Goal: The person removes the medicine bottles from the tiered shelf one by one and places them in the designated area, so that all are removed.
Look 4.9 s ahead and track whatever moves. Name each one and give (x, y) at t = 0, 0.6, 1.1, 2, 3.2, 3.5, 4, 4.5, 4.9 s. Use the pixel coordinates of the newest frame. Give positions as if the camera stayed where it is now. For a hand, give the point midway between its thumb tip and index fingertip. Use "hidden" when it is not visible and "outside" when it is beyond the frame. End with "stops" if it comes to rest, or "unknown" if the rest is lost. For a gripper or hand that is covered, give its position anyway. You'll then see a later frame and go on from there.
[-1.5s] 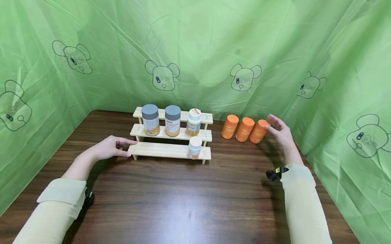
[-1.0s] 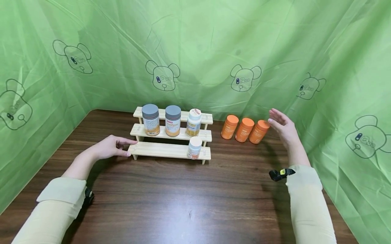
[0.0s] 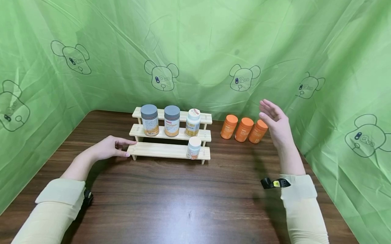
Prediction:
white bottle with yellow label: (192, 123) (192, 123) (192, 123) (192, 123) (205, 120) (213, 120) (222, 124) (230, 129) (232, 135)
right hand: (263, 107) (244, 110) (224, 115) (198, 117) (207, 111) (216, 110) (226, 114) (233, 120) (235, 126)

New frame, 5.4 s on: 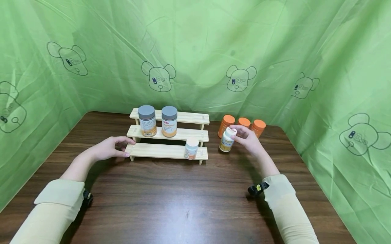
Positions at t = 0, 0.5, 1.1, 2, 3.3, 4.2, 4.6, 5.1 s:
right hand: (231, 131) (228, 134) (230, 133) (231, 127) (214, 114) (188, 111) (178, 110) (171, 111)

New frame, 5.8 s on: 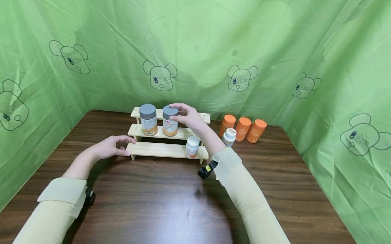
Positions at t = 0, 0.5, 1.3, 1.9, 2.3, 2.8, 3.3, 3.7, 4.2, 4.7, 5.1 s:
gray-capped bottle with red logo: (170, 121) (172, 120) (182, 115) (191, 113) (199, 113) (213, 113) (227, 117) (238, 123) (248, 131) (251, 134) (248, 138)
right hand: (168, 111) (170, 110) (182, 104) (192, 102) (201, 101) (216, 101) (233, 106) (244, 114) (254, 123) (258, 128) (254, 131)

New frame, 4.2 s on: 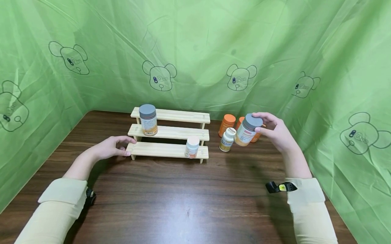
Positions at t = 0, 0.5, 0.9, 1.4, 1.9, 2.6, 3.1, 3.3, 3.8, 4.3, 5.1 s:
gray-capped bottle with red logo: (248, 130) (251, 134) (248, 137) (244, 140) stops
right hand: (254, 122) (258, 127) (253, 131) (249, 133) (247, 134) (249, 132) (252, 125) (253, 122) (248, 118) (238, 116) (210, 117)

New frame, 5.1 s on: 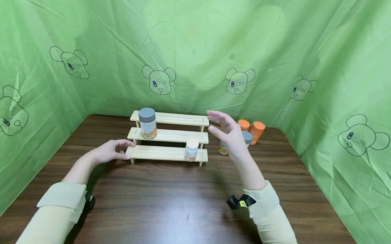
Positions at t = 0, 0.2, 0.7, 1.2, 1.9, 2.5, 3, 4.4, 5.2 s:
large gray-capped bottle: (148, 123) (148, 123) (148, 123) (148, 123) (148, 123) (148, 123) (148, 124) (156, 119) (165, 113)
right hand: (209, 120) (197, 121) (177, 122) (163, 119) (152, 117) (146, 114) (142, 113) (150, 108) (160, 100)

